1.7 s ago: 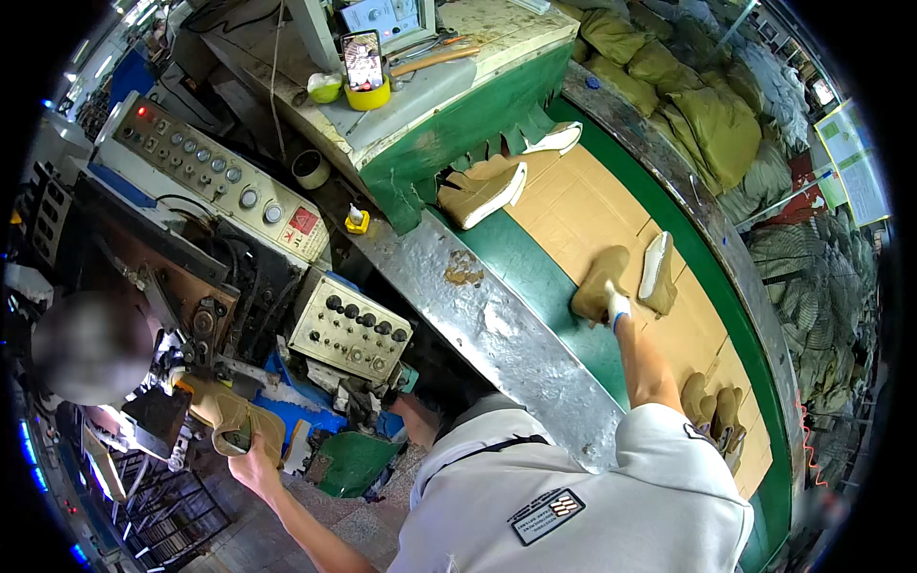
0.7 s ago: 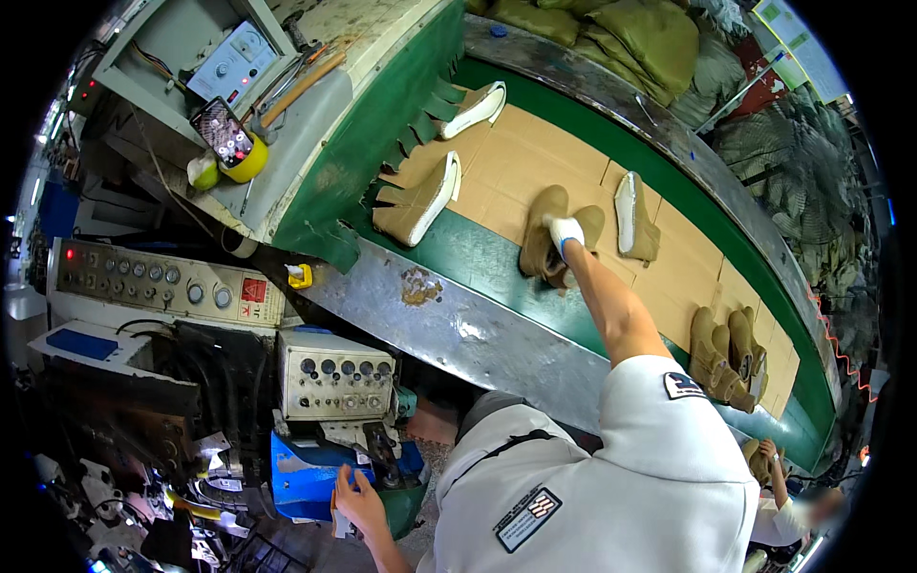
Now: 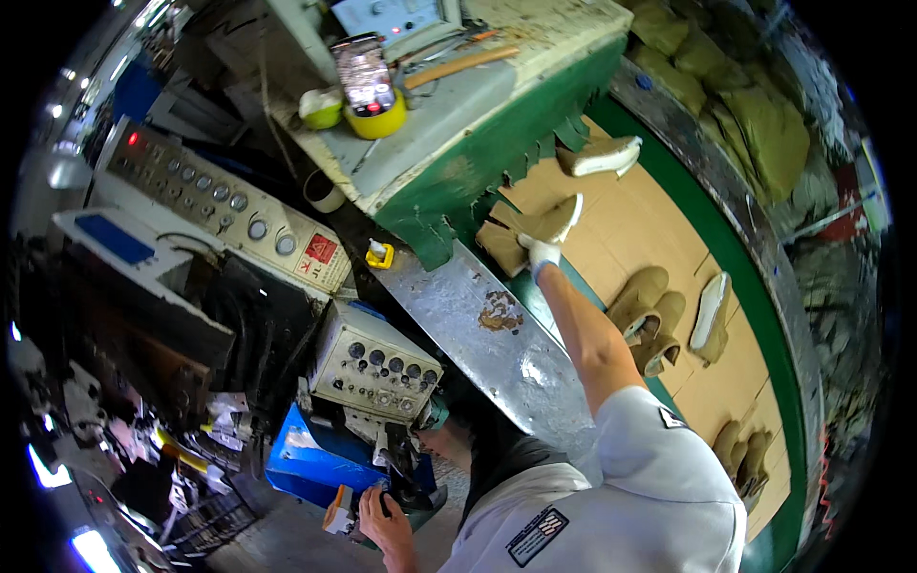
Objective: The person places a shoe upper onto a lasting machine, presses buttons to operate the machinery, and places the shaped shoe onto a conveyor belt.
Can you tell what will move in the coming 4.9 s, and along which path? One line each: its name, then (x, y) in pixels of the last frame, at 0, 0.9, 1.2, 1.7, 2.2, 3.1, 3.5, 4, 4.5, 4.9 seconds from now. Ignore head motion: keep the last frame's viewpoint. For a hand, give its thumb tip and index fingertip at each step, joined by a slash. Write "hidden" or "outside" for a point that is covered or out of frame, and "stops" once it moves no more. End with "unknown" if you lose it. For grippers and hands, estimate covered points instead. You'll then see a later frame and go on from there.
tan suede boot: (527, 232) (247, 522) (229, 508) (231, 498) (244, 485) (257, 487) (266, 486) (268, 485) stops
tan suede boot: (599, 156) (599, 156) (599, 156) (599, 156) (599, 156) (599, 156) (599, 156) (614, 165) (541, 261) (365, 440)
left hand: (384, 495)/(377, 487) (270, 482)/(262, 467) (251, 480)/(240, 468) (258, 471)/(276, 451) (267, 466)/(280, 447) (270, 516)/(261, 503) (283, 498)/(262, 499) (280, 479)/(259, 476) (294, 503)/(275, 503) (308, 517)/(281, 506)
right hand: (521, 233)/(533, 229) (287, 450)/(286, 435) (253, 448)/(251, 432) (252, 445)/(254, 445) (260, 442)/(264, 440) (480, 329)/(482, 330) (565, 224)/(567, 233) (587, 159)/(600, 171) (567, 266)/(535, 256) (387, 408)/(378, 407)

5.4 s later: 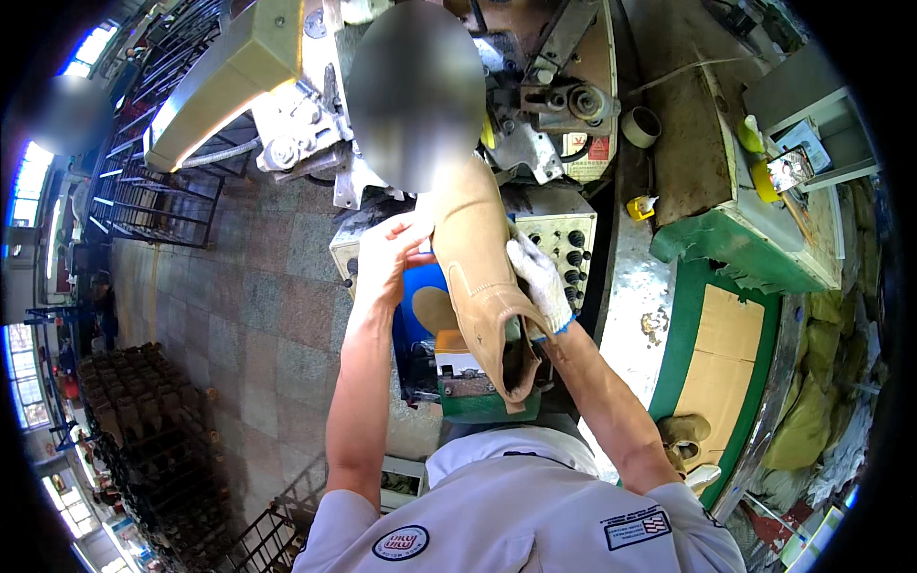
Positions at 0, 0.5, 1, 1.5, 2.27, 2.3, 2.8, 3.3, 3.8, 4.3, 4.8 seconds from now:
tan suede boot: (433, 308) hidden hidden hidden (432, 313) (430, 314) (435, 338) (669, 374) (694, 402) (701, 412) (701, 412)
tan suede boot: (480, 272) (454, 234) (445, 223) (450, 228) (451, 241) (451, 241) (451, 241) (430, 242) (411, 236) (576, 332) (698, 367)
left hand: (426, 224)/(430, 215) (418, 223)/(440, 224) (416, 217)/(451, 219) (420, 224)/(460, 233) (462, 346)/(453, 347) (459, 349)/(450, 350) (455, 421)/(421, 378) (455, 285)/(414, 255) (426, 274)/(406, 250) (557, 394)/(549, 353) (514, 329)/(509, 311)
right hand: (507, 241)/(497, 221) (489, 201)/(477, 196) (485, 204)/(471, 199) (490, 211)/(481, 211) (599, 306)/(592, 292) (599, 308)/(593, 294) (512, 411)/(514, 333) (690, 367)/(677, 359) (703, 411)/(709, 428) (629, 345)/(610, 311) (717, 375)/(710, 363)

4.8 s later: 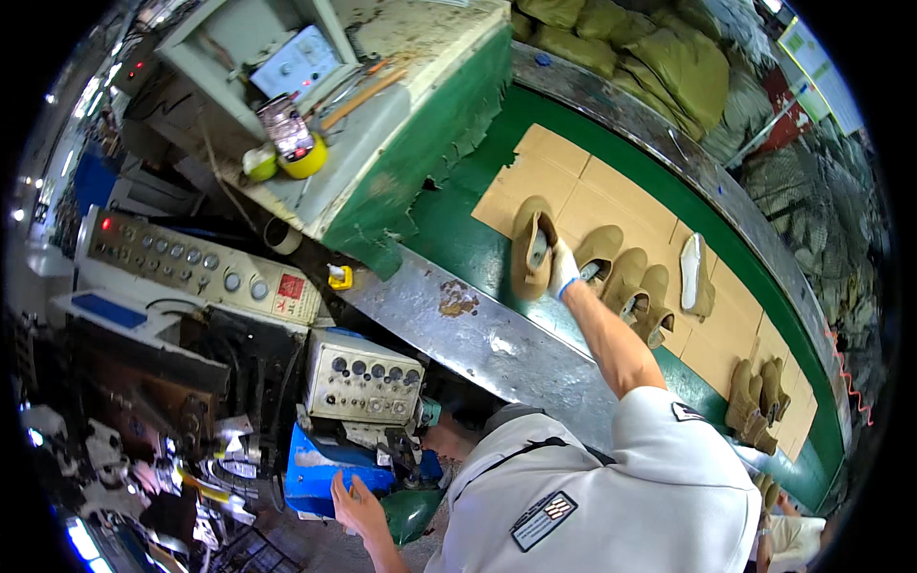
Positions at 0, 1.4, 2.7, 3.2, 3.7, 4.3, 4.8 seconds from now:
tan suede boot: (533, 248) (581, 242) stops
left hand: (356, 478)/(341, 474) (368, 499)/(365, 501) (368, 479)/(365, 480) (283, 212)/(276, 225) (299, 158)/(278, 177) (301, 160)/(285, 172) (298, 264)/(302, 270)
right hand: (550, 228)/(534, 231) (372, 188)/(357, 192) (307, 179)/(326, 128) (309, 184)/(328, 134) stops

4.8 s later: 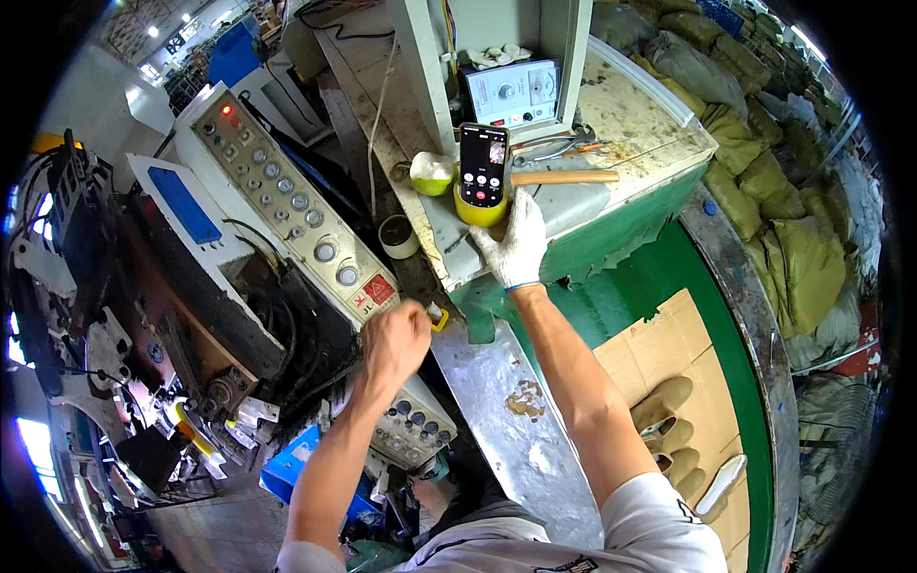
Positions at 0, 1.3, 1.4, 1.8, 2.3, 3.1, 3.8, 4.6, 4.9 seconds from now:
left hand: (421, 314)/(420, 320) (349, 521)/(339, 511) stops
right hand: (474, 229)/(521, 189) (362, 525)/(365, 503) (363, 523)/(365, 503) (365, 520)/(367, 504) (366, 518)/(373, 508) stops

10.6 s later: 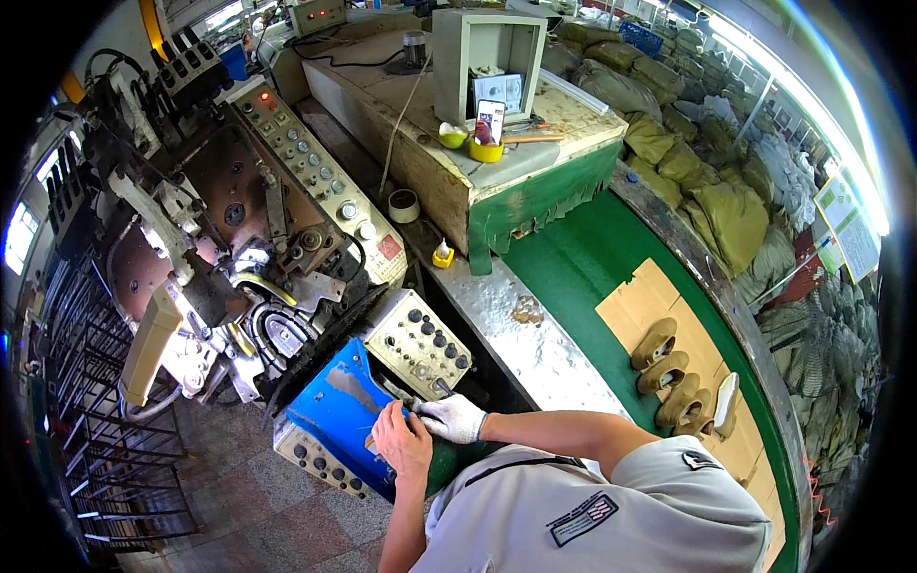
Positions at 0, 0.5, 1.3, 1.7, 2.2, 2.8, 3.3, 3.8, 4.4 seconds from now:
tan suede boot: hidden hidden hidden hidden hidden hidden (546, 275) (524, 303) (521, 300)
left hand: (411, 416)/(399, 403) (411, 416)/(399, 402) (409, 418)/(397, 403) (424, 409)/(415, 400) (529, 424)/(527, 426) (528, 429)/(528, 426) (517, 421)/(517, 423) (503, 418)/(503, 416) (479, 425)/(479, 421)
right hand: (420, 423)/(427, 416) (421, 422)/(426, 415) (419, 425)/(423, 417) (446, 367)/(443, 364) (498, 268)/(497, 273) (509, 237)/(509, 239) (548, 267)/(538, 269) (541, 285)/(533, 288) (534, 299)/(527, 296)

